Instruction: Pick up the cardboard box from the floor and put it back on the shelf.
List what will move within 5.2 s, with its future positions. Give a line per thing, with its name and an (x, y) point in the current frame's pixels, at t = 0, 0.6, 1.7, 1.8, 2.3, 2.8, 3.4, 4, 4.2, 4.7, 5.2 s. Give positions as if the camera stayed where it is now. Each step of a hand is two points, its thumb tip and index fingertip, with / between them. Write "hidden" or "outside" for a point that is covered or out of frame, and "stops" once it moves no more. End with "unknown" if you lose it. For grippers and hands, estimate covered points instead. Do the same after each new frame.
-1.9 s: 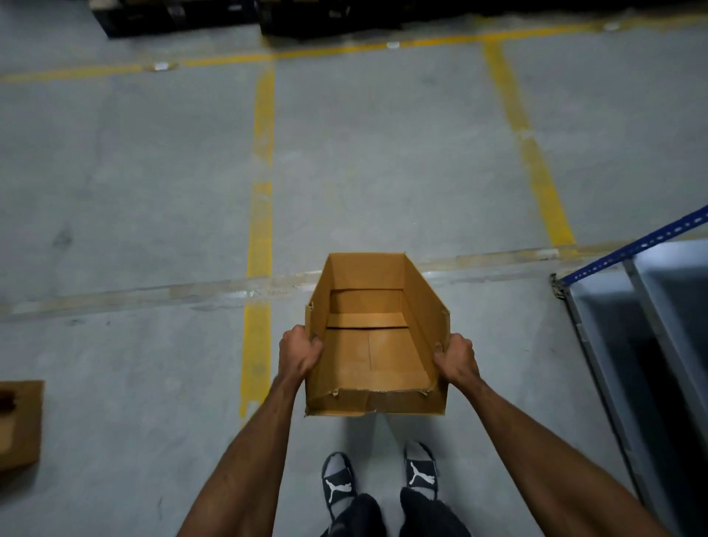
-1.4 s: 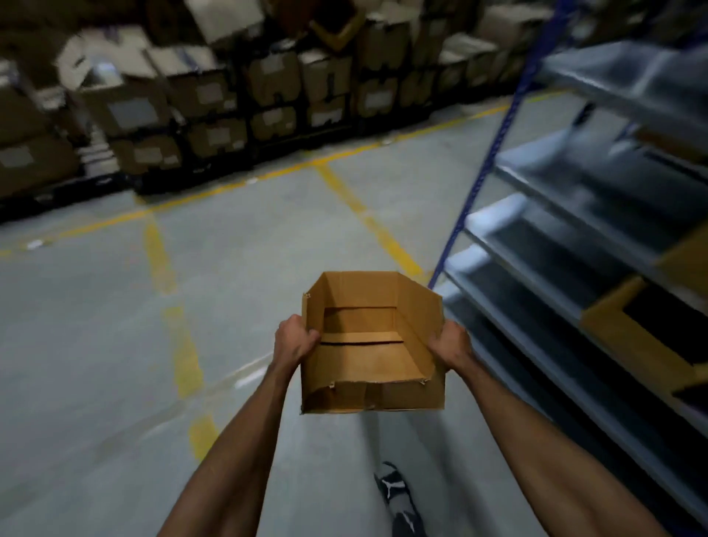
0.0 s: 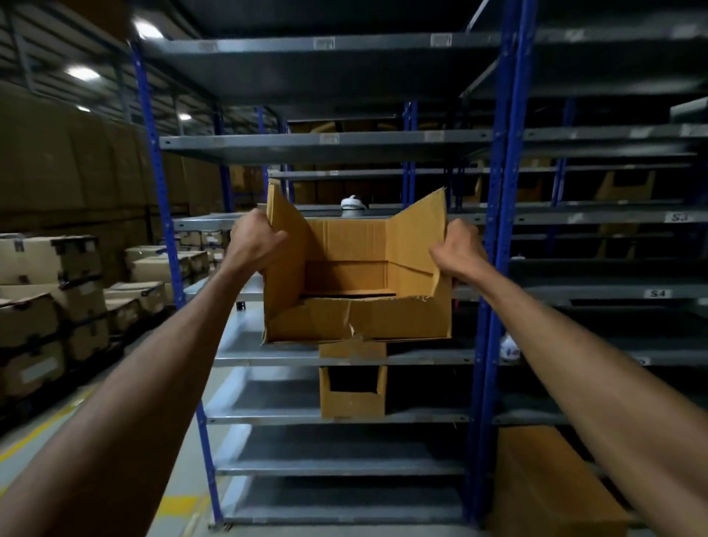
cardboard bin box with low crumpled front: (356, 277) (345, 203) (340, 199) (340, 196) (347, 190) stops
cardboard bin box with tall taped front: (352, 350) (352, 350) (352, 350) (352, 350) (352, 350) (352, 350) (352, 350) (352, 350) (345, 252) (346, 262) (334, 251)
left hand: (279, 231)/(277, 239) (269, 162)/(268, 172) (282, 168)/(276, 170) (283, 166)/(278, 168) (305, 166)/(300, 164) (341, 201)/(340, 192) (343, 197)/(340, 204) (344, 230)/(343, 216) (346, 272)/(345, 261) (341, 280)/(343, 274) (320, 239)/(313, 240)
right hand: (438, 246)/(440, 249) (434, 179)/(430, 182) (401, 174)/(401, 175) (398, 169)/(397, 172) (391, 167)/(390, 171) (354, 196)/(359, 193) (357, 194)/(361, 205) (350, 237)/(355, 225) (355, 274)/(358, 263) (351, 282)/(356, 270) (380, 242)/(391, 241)

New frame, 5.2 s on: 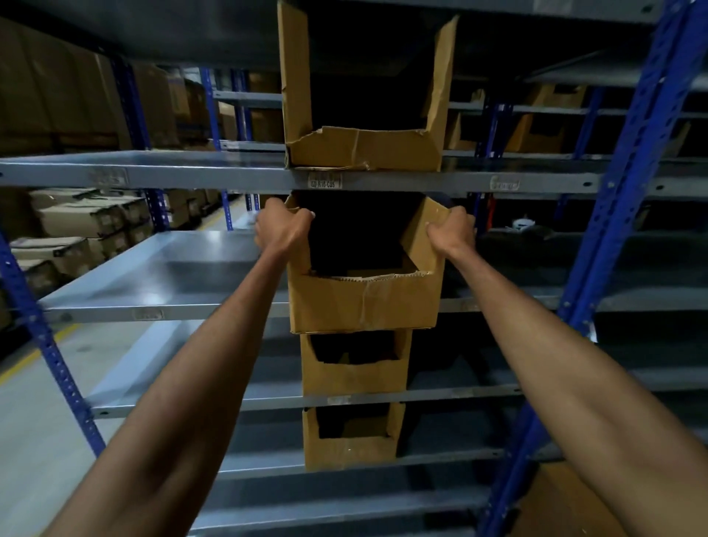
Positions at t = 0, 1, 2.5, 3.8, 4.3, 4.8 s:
cardboard bin box with tall taped front: (365, 269) (408, 370) outside outside outside hidden
left hand: (308, 212)/(292, 215) (295, 293)/(275, 293) unknown
right hand: (427, 220)/(444, 218) (560, 331)/(571, 319) outside outside outside outside

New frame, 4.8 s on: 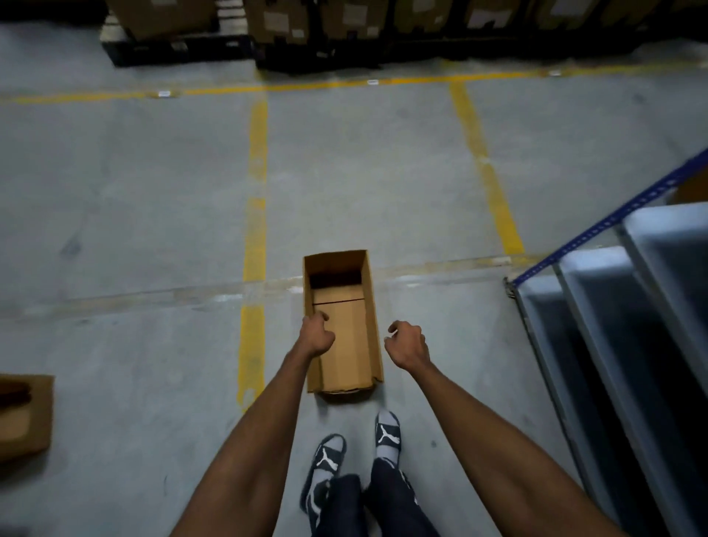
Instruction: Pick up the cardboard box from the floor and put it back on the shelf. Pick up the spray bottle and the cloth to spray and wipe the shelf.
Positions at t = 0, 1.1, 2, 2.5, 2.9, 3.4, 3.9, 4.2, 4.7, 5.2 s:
left hand: (327, 335)/(322, 318) outside unknown
right hand: (390, 339)/(391, 331) outside unknown

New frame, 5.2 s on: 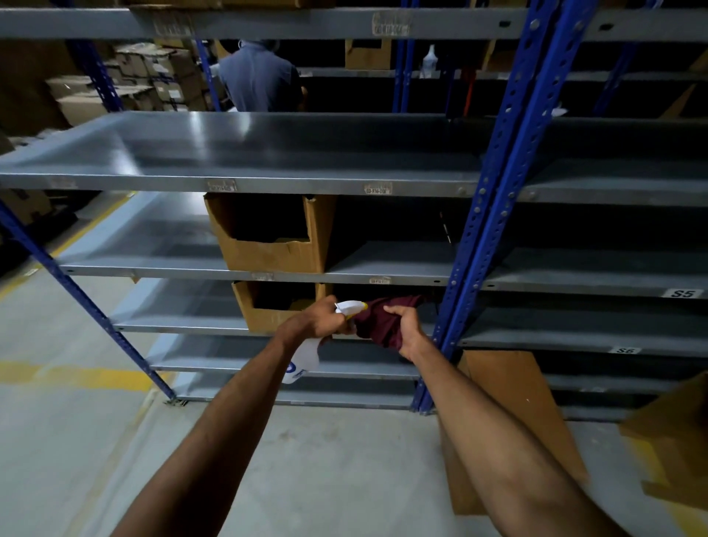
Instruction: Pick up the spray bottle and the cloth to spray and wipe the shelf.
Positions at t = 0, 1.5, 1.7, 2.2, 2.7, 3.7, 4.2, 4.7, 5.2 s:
white spray bottle with yellow nozzle: (310, 350) (345, 340) (379, 315) (487, 275) (528, 257) (516, 246) (527, 237) (524, 230) (524, 230)
maroon cloth: (384, 320) (403, 306) (423, 302) (521, 290) (554, 281) (539, 279) (545, 278) (535, 180) (522, 38)
left hand: (356, 316)/(357, 326) (382, 309)/(381, 309) (404, 278)/(400, 282) (502, 249)/(495, 252) (535, 237)/(531, 242) (516, 278)/(506, 253) (520, 236)/(519, 241) (481, 161)/(491, 163) (481, 65)/(499, 65)
right hand: (382, 312)/(374, 313) (401, 301)/(390, 300) (418, 297)/(412, 295) (509, 282)/(507, 285) (541, 272)/(542, 278) (531, 273)/(537, 281) (535, 272)/(545, 279) (523, 176)/(531, 180) (534, 46)/(543, 5)

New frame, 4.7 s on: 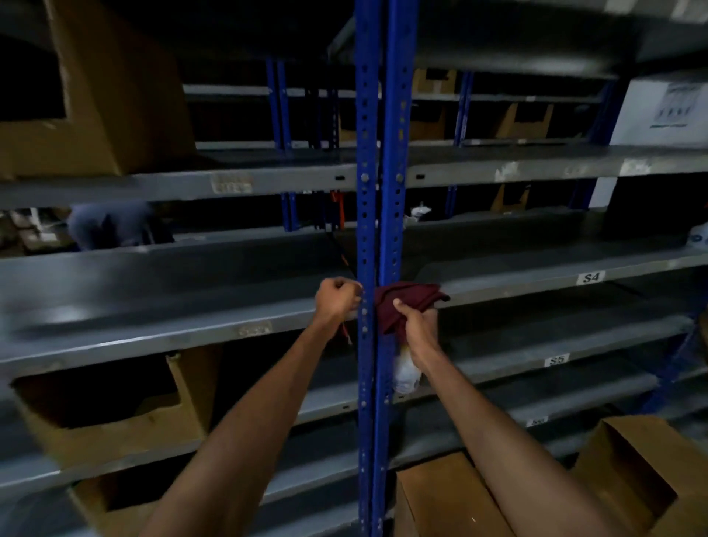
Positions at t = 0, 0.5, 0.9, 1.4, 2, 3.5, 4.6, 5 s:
maroon cloth: (405, 303) (357, 191) (360, 238) (362, 284) (365, 307) (366, 316) (305, 316) (294, 312)
left hand: (352, 293)/(361, 294) (330, 212)/(345, 211) (330, 176)/(365, 203) (319, 180)/(359, 203) (325, 205)/(359, 221) (326, 224)/(359, 237) (285, 310)/(287, 299) (281, 313)/(285, 298)
right hand: (394, 302)/(402, 302) (368, 198)/(366, 170) (361, 259)/(359, 230) (367, 302)/(362, 265) (375, 321)/(361, 290) (381, 335)/(362, 301) (295, 332)/(301, 304) (283, 309)/(301, 302)

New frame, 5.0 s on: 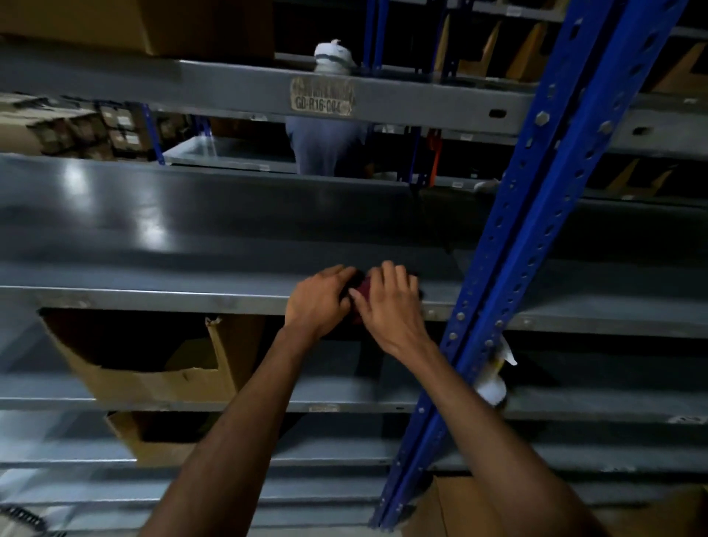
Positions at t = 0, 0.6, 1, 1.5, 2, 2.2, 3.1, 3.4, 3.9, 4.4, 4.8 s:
maroon cloth: (367, 293) (392, 300) (389, 296) (406, 288) (389, 297) (388, 316) (373, 294) (386, 299) (372, 297) (374, 292) (365, 294)
right hand: (354, 288)/(378, 281) (385, 310)/(393, 289) (382, 300)/(392, 283) (406, 284)/(416, 279) (385, 314)/(379, 295) (397, 342)/(385, 314) (377, 314)/(386, 291) (361, 326)/(384, 297) (374, 318)/(372, 298) (375, 307)/(374, 290) (361, 315)/(360, 300)

